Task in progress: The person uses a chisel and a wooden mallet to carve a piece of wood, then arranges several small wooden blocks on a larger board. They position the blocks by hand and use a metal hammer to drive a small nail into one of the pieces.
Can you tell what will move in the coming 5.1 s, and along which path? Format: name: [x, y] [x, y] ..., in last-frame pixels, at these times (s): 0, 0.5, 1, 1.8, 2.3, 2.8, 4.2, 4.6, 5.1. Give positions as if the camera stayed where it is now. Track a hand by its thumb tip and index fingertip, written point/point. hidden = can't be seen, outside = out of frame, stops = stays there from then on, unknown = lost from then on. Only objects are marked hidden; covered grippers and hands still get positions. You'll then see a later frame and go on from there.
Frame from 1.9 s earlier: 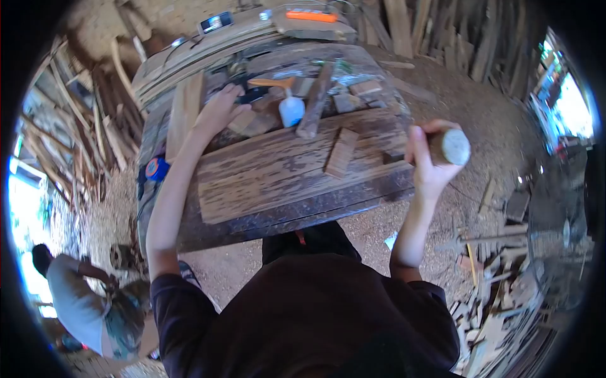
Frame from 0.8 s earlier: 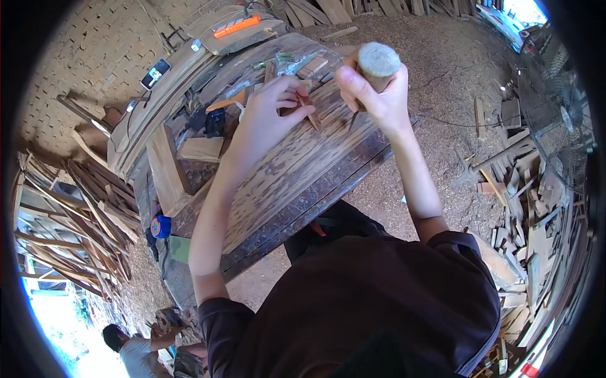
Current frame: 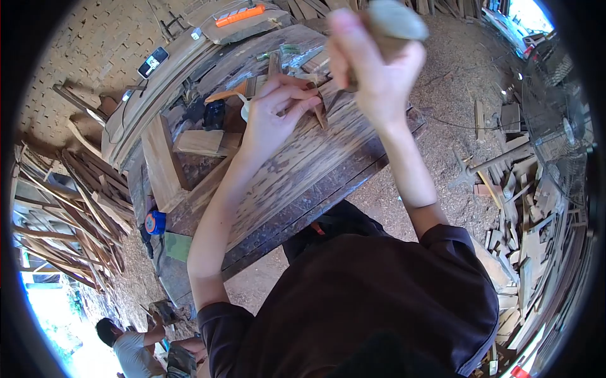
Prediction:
wooden-handled chisel: [386, 45] [350, 45] [355, 24] [386, 49] [364, 63] [375, 41] [356, 76] [355, 82] [390, 53]
right hand: [334, 21]/[338, 47] [304, 29]/[310, 46] [303, 6]/[316, 32] outside/[383, 22] [340, 19]/[344, 28] [316, 31]/[329, 29] [311, 62]/[312, 60] [302, 77]/[308, 71] [344, 38]/[344, 46]

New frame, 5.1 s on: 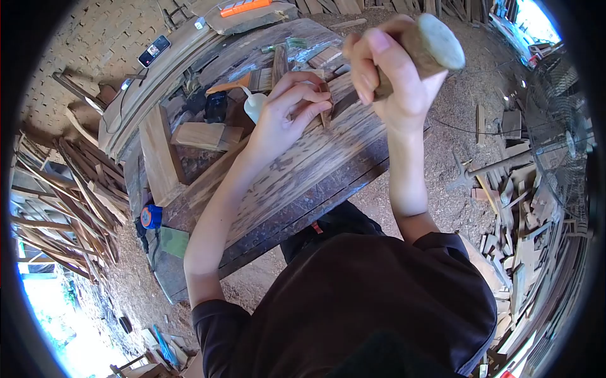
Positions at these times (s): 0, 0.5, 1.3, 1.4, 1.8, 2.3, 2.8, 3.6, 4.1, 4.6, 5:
wooden-handled chisel: [417, 59] [394, 56] [380, 52] [369, 67] [341, 79] [158, 194] [143, 230] [159, 163] [156, 171] [140, 171] [148, 175]
small flat wooden block: [326, 112] [319, 108] [315, 95] [309, 96] [254, 147] [195, 215] [196, 209] stops
left hand: [327, 108]/[323, 102] [314, 97]/[310, 93] [321, 105]/[317, 101] [321, 105]/[313, 100] [254, 158]/[247, 147] [206, 215]/[192, 212] [199, 217]/[183, 211] [198, 223]/[189, 218] [200, 219]/[189, 214] stops
right hand: [370, 37]/[369, 46] [341, 39]/[342, 37] [337, 43]/[347, 32] [359, 32]/[357, 31] [341, 38]/[343, 59] [140, 206]/[144, 196] [106, 218]/[125, 219] [118, 210]/[129, 199] [124, 212]/[129, 205] [110, 198]/[125, 192] [122, 197]/[130, 194]

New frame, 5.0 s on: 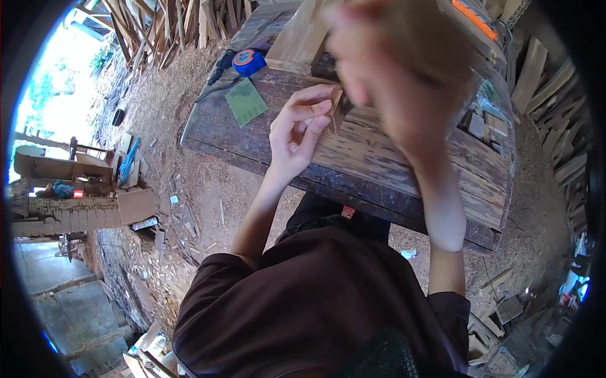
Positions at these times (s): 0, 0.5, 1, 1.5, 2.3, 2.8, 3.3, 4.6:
wooden-handled chisel: [412, 47] [391, 51] [381, 50] [382, 50] [422, 49] [427, 44] [480, 58] [435, 213]
small flat wooden block: [335, 110] [337, 117] [337, 118] [340, 120] [339, 117] [342, 109] [312, 100] [355, 129]
left hand: [324, 121]/[324, 107] [326, 120]/[326, 106] [323, 115]/[323, 101] [333, 123]/[325, 103] [329, 121]/[321, 107] [331, 113]/[325, 98] [303, 93]/[280, 72] [327, 150]/[343, 150]
right hand: [339, 14]/[359, 27] [307, 53]/[332, 33] [306, 48]/[323, 30] [289, 69]/[312, 38] [304, 49]/[338, 18] [307, 58]/[331, 39] [404, 32]/[420, 51] [430, 248]/[451, 211]

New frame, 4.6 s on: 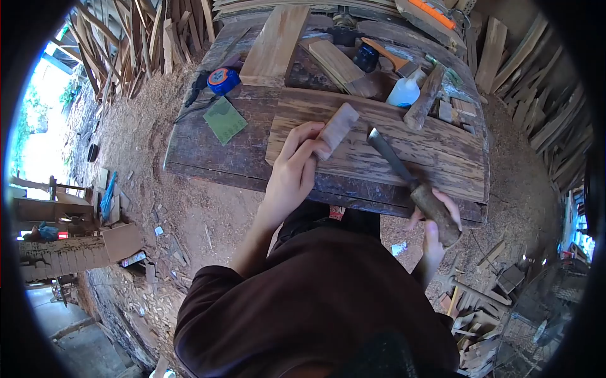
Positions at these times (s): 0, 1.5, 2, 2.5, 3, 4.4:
wooden-handled chisel: [421, 195] [401, 203] [396, 207] [406, 206] [397, 215] [388, 214]
small flat wooden block: [336, 130] [352, 139] stops
left hand: [312, 154]/[328, 152] [355, 176]/[349, 110] [353, 170]/[344, 94] [359, 164]/[346, 97] [358, 170]/[342, 97] [355, 167]/[339, 98]
right hand: [423, 227]/[436, 190] [387, 219]/[391, 209] [369, 232]/[385, 201] [412, 212]/[401, 193] [392, 226]/[405, 186] [393, 222]/[383, 194]

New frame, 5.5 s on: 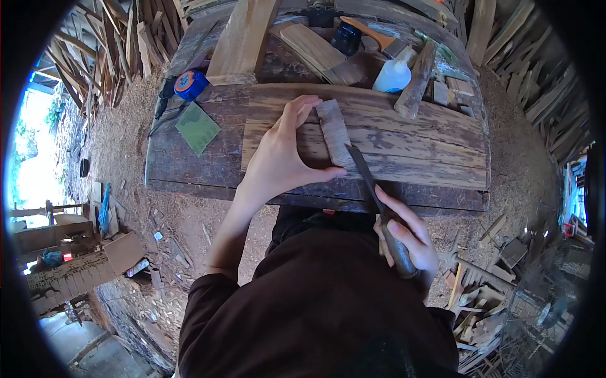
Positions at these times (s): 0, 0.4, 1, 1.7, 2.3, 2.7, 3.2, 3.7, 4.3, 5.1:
wooden-handled chisel: [385, 215] [381, 206] [380, 202] [373, 208] [373, 205] [374, 203] [375, 202] [377, 203] [388, 196] [430, 165]
small flat wooden block: [336, 135] [336, 135] [335, 134] [336, 133] [340, 129] [339, 129] [338, 129] [340, 128] [338, 123] [333, 114]
left hand: [340, 170]/[316, 97] [340, 170]/[317, 100] [338, 169]/[317, 104] [340, 167]/[316, 107] [341, 160]/[322, 105] [341, 159]/[321, 105] [341, 160]/[321, 105] [337, 160]/[320, 105] [342, 160]/[320, 102] [336, 153]/[311, 97]
right hand: [389, 222]/[376, 189] [386, 215]/[375, 183] [387, 212]/[372, 180] [373, 214]/[370, 180] [373, 210]/[370, 175] [372, 209]/[368, 177] [375, 208]/[370, 175] [376, 209]/[373, 172] [394, 203]/[376, 177] [435, 219]/[420, 141]

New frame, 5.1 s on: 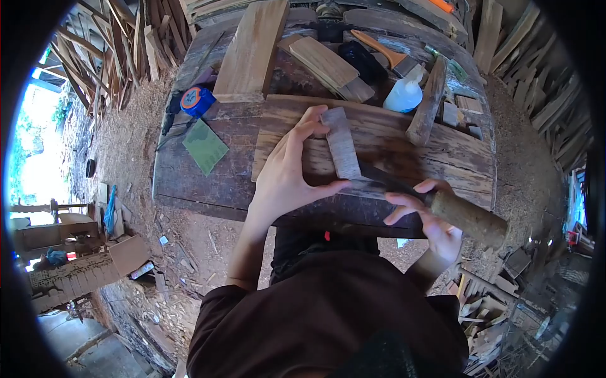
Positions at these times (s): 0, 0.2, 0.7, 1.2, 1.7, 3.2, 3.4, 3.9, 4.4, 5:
wooden-handled chisel: [436, 201] [437, 210] [489, 229] [474, 137] [473, 130] [467, 145] [422, 126] [481, 144] [470, 143] [455, 132]
small flat wooden block: [342, 144] [345, 153] [338, 157] [356, 140] [353, 142] [347, 145] [346, 145] [343, 142] stops
left hand: [344, 182]/[320, 126] [345, 187]/[327, 127] [333, 173]/[338, 141] [330, 123]/[355, 113] [340, 134]/[359, 113] [341, 132]/[364, 121] [339, 132]/[363, 122] [333, 128]/[355, 115] stops
right hand: [436, 254]/[428, 176] [415, 225]/[422, 189] [470, 211]/[473, 221] [423, 90]/[435, 111] [424, 67]/[426, 94] [443, 84]/[478, 83] [386, 88]/[388, 105] [436, 93]/[430, 118] [425, 94]/[434, 119] [417, 85]/[414, 110]

